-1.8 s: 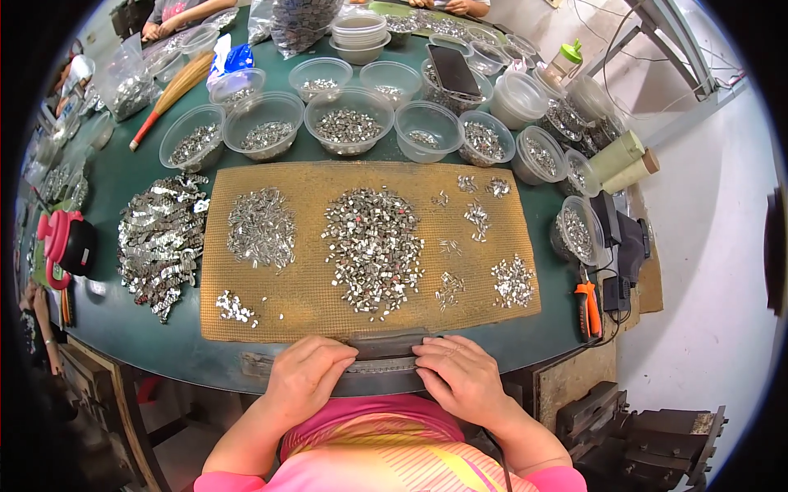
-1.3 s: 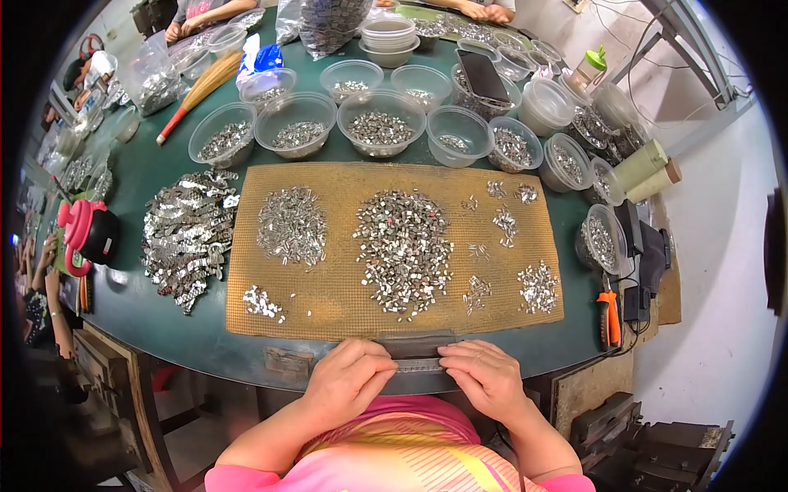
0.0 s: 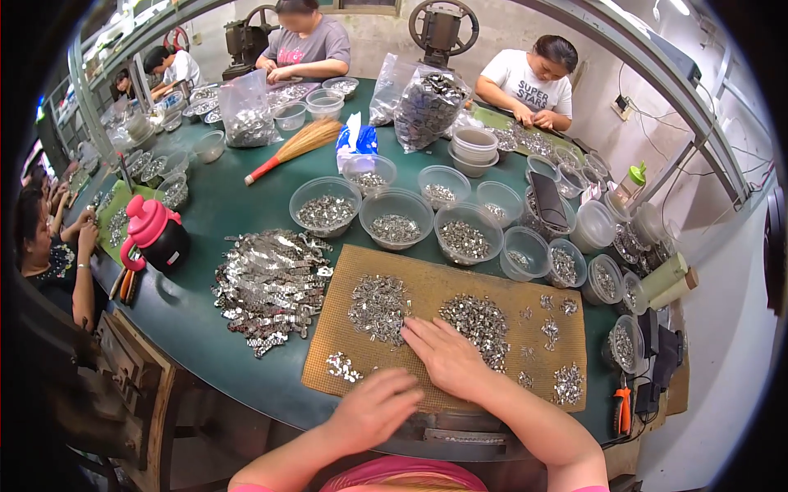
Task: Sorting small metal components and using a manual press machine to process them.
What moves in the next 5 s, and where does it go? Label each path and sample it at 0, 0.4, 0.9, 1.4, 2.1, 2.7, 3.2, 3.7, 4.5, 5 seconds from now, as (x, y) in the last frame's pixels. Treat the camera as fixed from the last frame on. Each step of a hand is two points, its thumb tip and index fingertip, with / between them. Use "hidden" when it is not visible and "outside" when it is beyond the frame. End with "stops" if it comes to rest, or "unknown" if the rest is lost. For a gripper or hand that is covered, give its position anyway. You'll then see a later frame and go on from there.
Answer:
left hand: (411, 411)/(421, 390) (398, 386)/(402, 354) (403, 362)/(411, 344) (408, 349)/(408, 344) (403, 351)/(405, 345) (398, 356)/(392, 350) (403, 355)/(402, 349) (406, 369)/(403, 366) (433, 416)/(432, 412) (461, 430)/(464, 424)
right hand: (424, 355)/(406, 328) (431, 364)/(419, 350) (422, 334)/(424, 331) (491, 409)/(491, 406) (488, 440)/(489, 436) (471, 402)/(466, 392) (425, 354)/(428, 349) (490, 397)/(490, 391) (479, 440)/(481, 435) (480, 438)/(480, 427)

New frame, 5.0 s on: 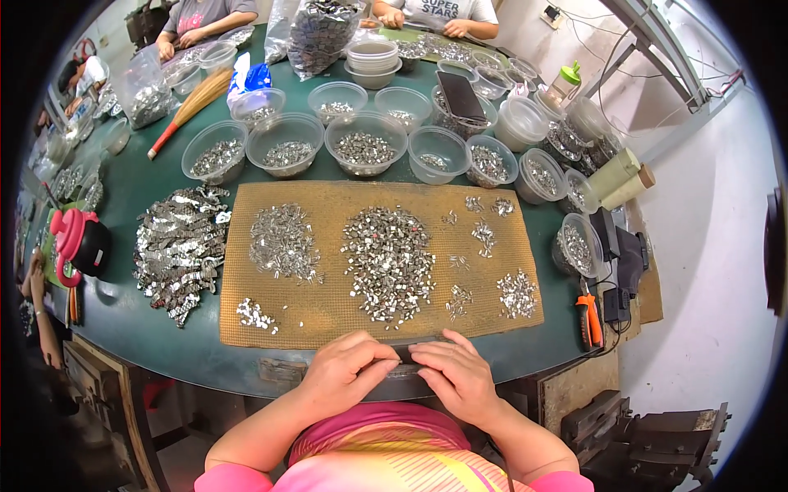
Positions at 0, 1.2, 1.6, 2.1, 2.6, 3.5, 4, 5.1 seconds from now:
silver metal link strip: (404, 370) (393, 370) (398, 371) (401, 371) (386, 374) stops
small silver metal link: hidden hidden hidden hidden hidden hidden (308, 277) (346, 333)
left hand: (391, 365)/(392, 358) (381, 363)/(382, 355) (385, 376)/(386, 368) (387, 379)/(390, 370) (388, 386)/(391, 370) (298, 297)/(298, 285) (300, 285)/(300, 281) (341, 337)/(339, 331)
right hand: (418, 371)/(414, 359) (418, 380)/(414, 371) (422, 383)/(415, 369) (423, 373)/(415, 358) (332, 288)/(326, 280) (410, 328)/(408, 322) (430, 352)/(430, 345) (411, 377)/(411, 370)

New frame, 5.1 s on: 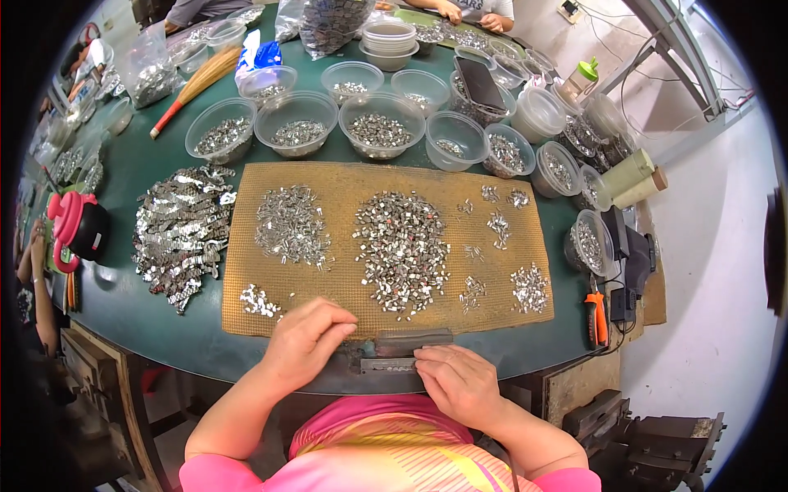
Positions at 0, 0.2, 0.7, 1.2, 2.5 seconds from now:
small silver metal link: (356, 323) (382, 335) hidden hidden hidden
left hand: (350, 328)/(349, 321) (374, 342)/(376, 331) (407, 362)/(416, 341) (340, 274)/(338, 265) (387, 353)/(391, 341)
right hand: (421, 371)/(422, 364) (422, 371)/(421, 363) (419, 361)/(418, 352) (434, 343)/(437, 335) (419, 370)/(417, 361)

